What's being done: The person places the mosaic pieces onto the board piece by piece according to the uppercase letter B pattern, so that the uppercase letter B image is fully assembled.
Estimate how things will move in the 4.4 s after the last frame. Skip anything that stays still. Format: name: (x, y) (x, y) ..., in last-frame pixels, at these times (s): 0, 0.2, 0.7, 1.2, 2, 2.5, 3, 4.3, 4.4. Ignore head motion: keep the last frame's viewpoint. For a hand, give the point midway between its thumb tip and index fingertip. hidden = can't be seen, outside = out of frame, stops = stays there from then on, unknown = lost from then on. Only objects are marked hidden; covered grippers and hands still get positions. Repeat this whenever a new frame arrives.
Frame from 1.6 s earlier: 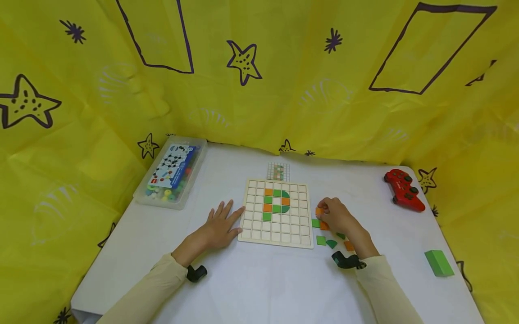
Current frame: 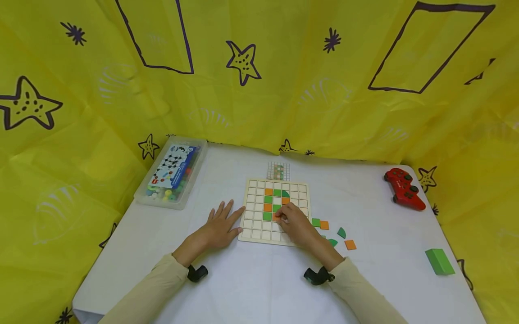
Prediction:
dark green quarter-circle tile: (341, 232) (341, 232) (342, 230) (342, 227) (331, 219) (301, 215) (287, 216) stops
right hand: (280, 221) (280, 221) (323, 222) (346, 229) (334, 220) (303, 216) (287, 219) (329, 224) (329, 223)

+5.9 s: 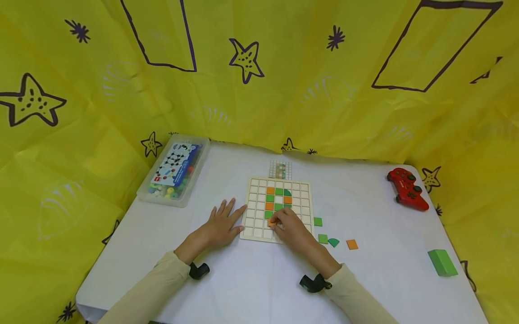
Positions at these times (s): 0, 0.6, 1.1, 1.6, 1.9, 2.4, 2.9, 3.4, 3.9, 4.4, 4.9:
green square tile: (318, 221) (318, 221) (318, 221) (318, 221) (319, 221) (307, 219) (289, 226) stops
right hand: (274, 227) (273, 228) (318, 215) (322, 221) (321, 221) (311, 220) (293, 229) (291, 231) (330, 231) (353, 242) (332, 238)

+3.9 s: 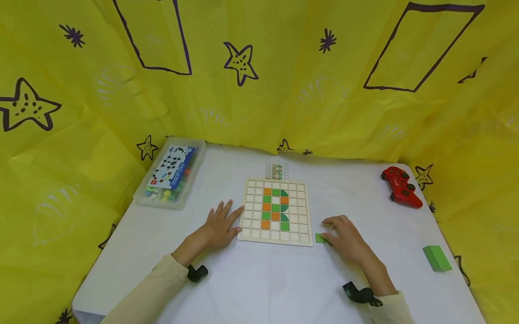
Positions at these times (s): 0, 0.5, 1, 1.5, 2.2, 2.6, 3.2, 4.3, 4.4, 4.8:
green square tile: (320, 238) (320, 238) (320, 238) (318, 236) (291, 230) (269, 233) stops
right hand: (326, 230) (349, 240) (328, 237) (323, 237) (296, 232) (272, 235) (270, 239) (349, 246) (348, 245) (347, 237)

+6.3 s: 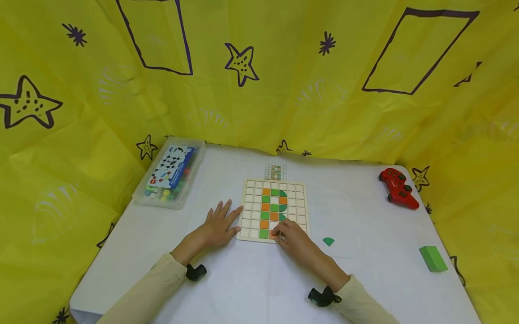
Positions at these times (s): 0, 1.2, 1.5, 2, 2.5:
dark green quarter-circle tile: (328, 241) (329, 236) (326, 238) (324, 234) (311, 235)
right hand: (277, 239) (332, 242) (330, 240) (326, 237) (313, 238)

